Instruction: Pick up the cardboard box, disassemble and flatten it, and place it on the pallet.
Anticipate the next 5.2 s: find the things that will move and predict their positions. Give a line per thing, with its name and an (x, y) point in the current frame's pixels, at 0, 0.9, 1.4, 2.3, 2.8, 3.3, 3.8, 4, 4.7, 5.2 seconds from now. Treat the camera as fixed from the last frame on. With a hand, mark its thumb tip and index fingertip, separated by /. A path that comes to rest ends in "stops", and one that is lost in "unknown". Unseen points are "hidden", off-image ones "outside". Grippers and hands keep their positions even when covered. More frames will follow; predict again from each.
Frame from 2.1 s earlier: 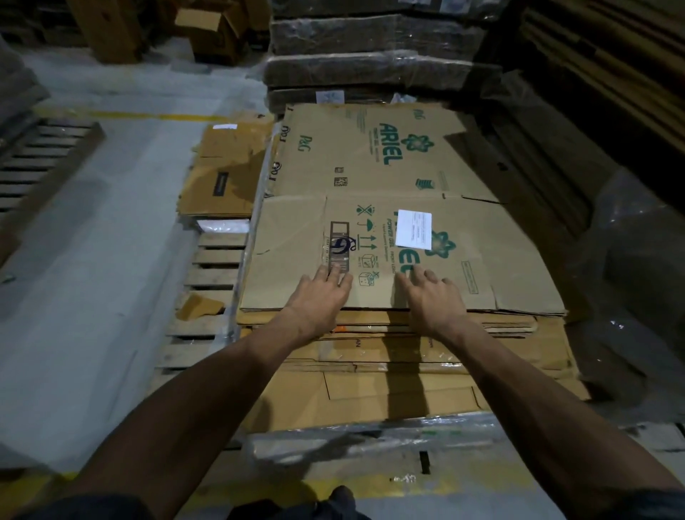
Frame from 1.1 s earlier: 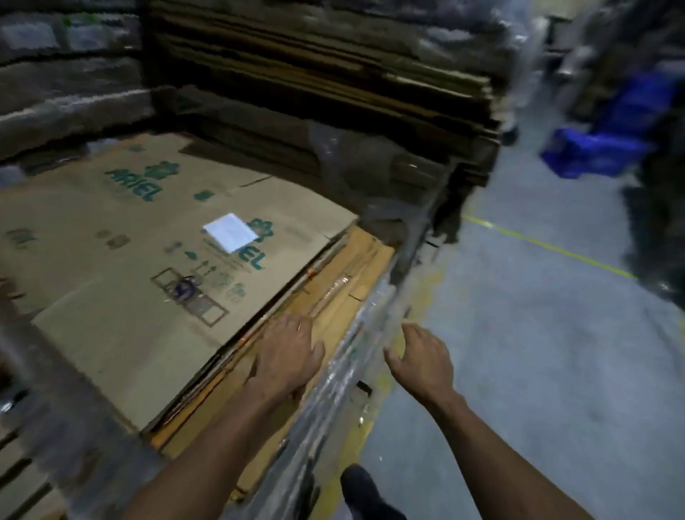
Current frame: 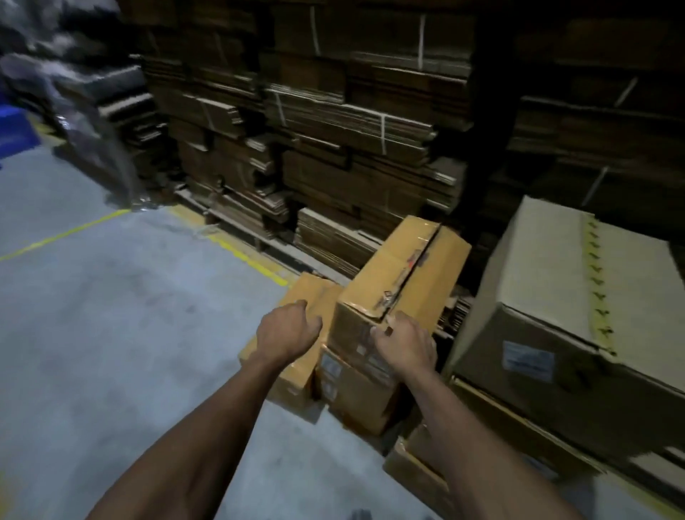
brown cardboard box with Flipkart tape: (394, 292) (402, 270) (400, 271) (384, 327) (320, 452) outside outside outside outside outside
left hand: (319, 312)/(303, 306) (390, 262)/(371, 262) (387, 258)/(374, 268) (353, 309)/(331, 318) (271, 429)/(251, 444) outside outside outside outside outside
right hand: (372, 325)/(390, 319) (417, 274)/(448, 288) (411, 276)/(443, 290) (402, 320)/(436, 319) (339, 416)/(383, 390) outside outside outside outside outside

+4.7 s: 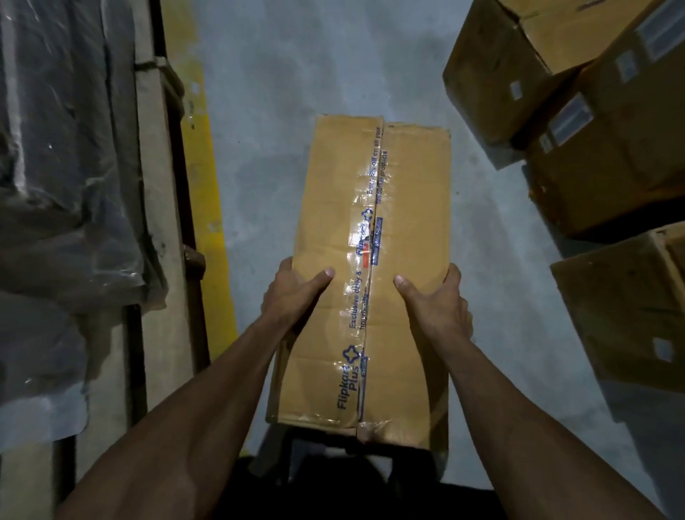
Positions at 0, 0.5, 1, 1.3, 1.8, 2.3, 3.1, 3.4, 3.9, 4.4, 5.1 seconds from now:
brown cardboard box with Flipkart tape: (366, 273) (369, 290) (368, 295) (369, 277) (369, 296) (361, 441) (408, 356) (436, 338) (395, 457) (381, 432) (387, 333)
left hand: (333, 268)/(305, 264) (334, 346)/(302, 304) (319, 436)/(313, 355) (320, 411)/(319, 336) (333, 376)/(308, 297) (304, 346)/(244, 242) (306, 439)/(292, 350) (331, 430)/(319, 322) (336, 484)/(272, 270) (338, 317)/(235, 198) (333, 368)/(270, 306)
right hand: (399, 276)/(450, 267) (390, 358)/(436, 327) (378, 460)/(414, 378) (389, 418)/(413, 356) (405, 381)/(443, 324) (493, 369)/(554, 304) (427, 418)/(539, 303) (424, 464)/(543, 393) (520, 425)/(601, 357) (497, 342)/outside (402, 366)/(495, 331)

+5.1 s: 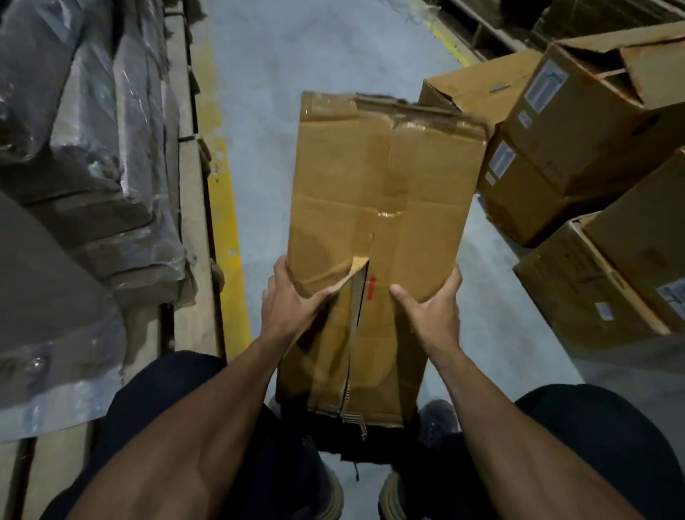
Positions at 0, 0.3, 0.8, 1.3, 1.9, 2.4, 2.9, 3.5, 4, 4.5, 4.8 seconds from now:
brown cardboard box with Flipkart tape: (375, 263) (370, 276) (364, 283) (364, 266) (364, 280) (363, 277) (347, 277) (351, 280) (356, 269) (356, 270) (363, 269)
left hand: (339, 285)/(292, 256) (341, 275)/(303, 268) (331, 297)/(302, 299) (333, 292)/(296, 275) (361, 308)/(368, 281) (373, 306)/(358, 291) (306, 283)/(291, 271) (309, 297)/(291, 277) stops
right hand: (387, 282)/(450, 260) (401, 262)/(427, 250) (392, 303)/(421, 285) (381, 305)/(407, 280) (380, 320)/(407, 290) (381, 321)/(408, 291) (379, 319)/(408, 289) (377, 319)/(405, 287) (348, 292)/(345, 275) (360, 294)/(384, 299) (411, 291)/(419, 282)

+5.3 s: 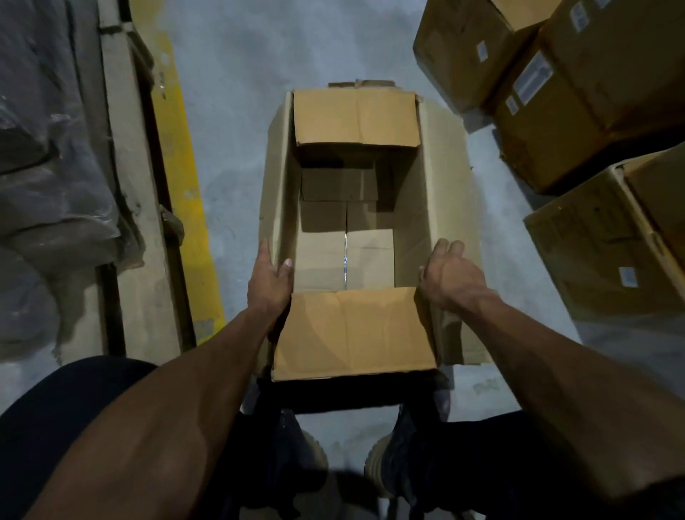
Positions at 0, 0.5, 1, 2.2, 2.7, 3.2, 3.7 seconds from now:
brown cardboard box with Flipkart tape: (362, 234) (354, 204) (349, 196) (346, 219) (329, 244) (341, 258) (341, 252)
left hand: (285, 259)/(261, 238) (287, 220)/(262, 204) (327, 229)/(318, 209) (361, 361)/(341, 329) (342, 401)/(332, 384) (374, 309)/(342, 317) (349, 131)/(351, 141)
right hand: (419, 268)/(437, 250) (426, 240)/(432, 236) (428, 233)/(435, 241) (417, 282)/(436, 271) (420, 341)/(431, 316) (420, 277)/(441, 261) (410, 221)/(421, 214)

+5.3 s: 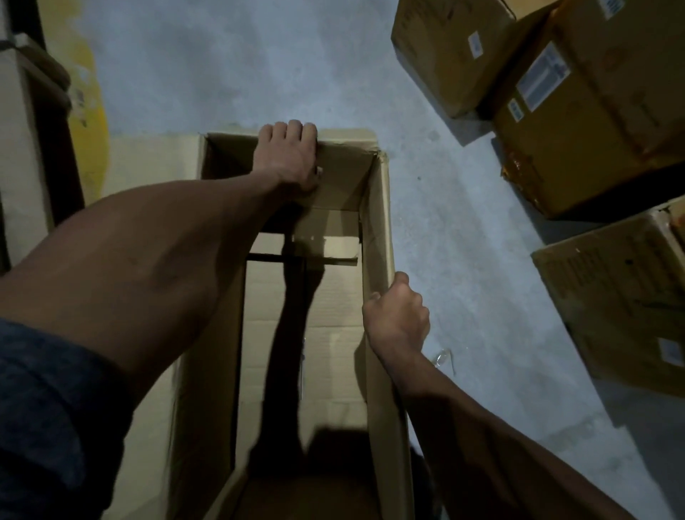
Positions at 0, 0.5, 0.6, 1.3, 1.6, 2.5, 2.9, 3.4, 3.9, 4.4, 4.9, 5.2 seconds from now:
brown cardboard box with Flipkart tape: (300, 322) (292, 338) (291, 344) (295, 358) (301, 372) (324, 430) (316, 355) (314, 365) (322, 423) (315, 406) (463, 487) outside
left hand: (315, 170)/(304, 134) (236, 299)/(208, 245) (215, 325)/(178, 272) (185, 397)/(183, 381) (154, 419)/(160, 394) outside/(309, 492) (367, 508)/(341, 454) (353, 510)/(332, 478) (140, 418)/(22, 313) (95, 410)/(41, 334) outside/(292, 501) outside
right hand: (380, 293)/(394, 279) (386, 296)/(408, 280) (381, 310)/(409, 292) (392, 393)/(406, 373) (426, 406)/(443, 384) (541, 504)/(549, 492) (511, 464)/(536, 458) (515, 449)/(536, 438) (516, 475)/(531, 453) (525, 471)/(541, 418) (569, 439)/(575, 414) (569, 454)/(562, 439)

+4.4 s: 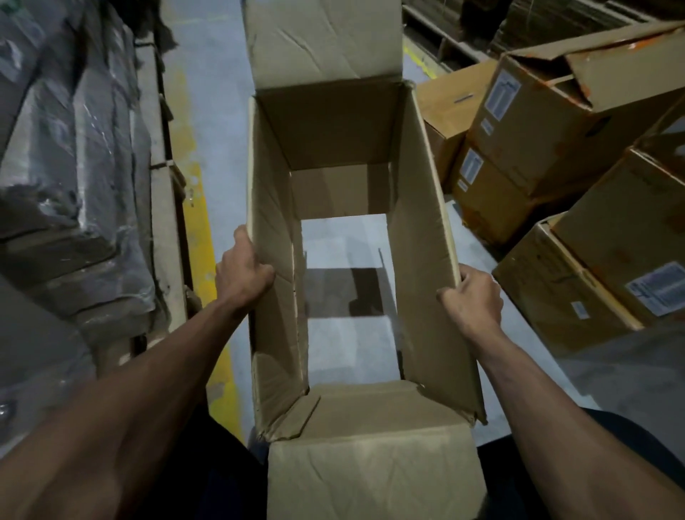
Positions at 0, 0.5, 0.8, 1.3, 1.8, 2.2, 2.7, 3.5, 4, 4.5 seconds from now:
brown cardboard box with Flipkart tape: (353, 263) (414, 284) (433, 298) (419, 275) (347, 252) (321, 205) (344, 169) (339, 251) (335, 247) (340, 254)
left hand: (265, 269)/(249, 239) (342, 345)/(346, 295) (418, 368)/(377, 315) (379, 359)/(363, 316) (334, 257)/(323, 263) (306, 191)/(287, 211) (295, 156)/(285, 176) (312, 278)/(300, 284) (280, 305)/(278, 310) (261, 313)/(265, 288)
right hand: (442, 284)/(448, 268) (454, 265)/(459, 262) (450, 263)/(451, 265) (421, 260)/(419, 260) (354, 287)/(361, 257) (417, 287)/(464, 289) (430, 260)/(432, 259) (397, 269)/(391, 273) (389, 281)/(386, 275) (396, 284)/(396, 278)

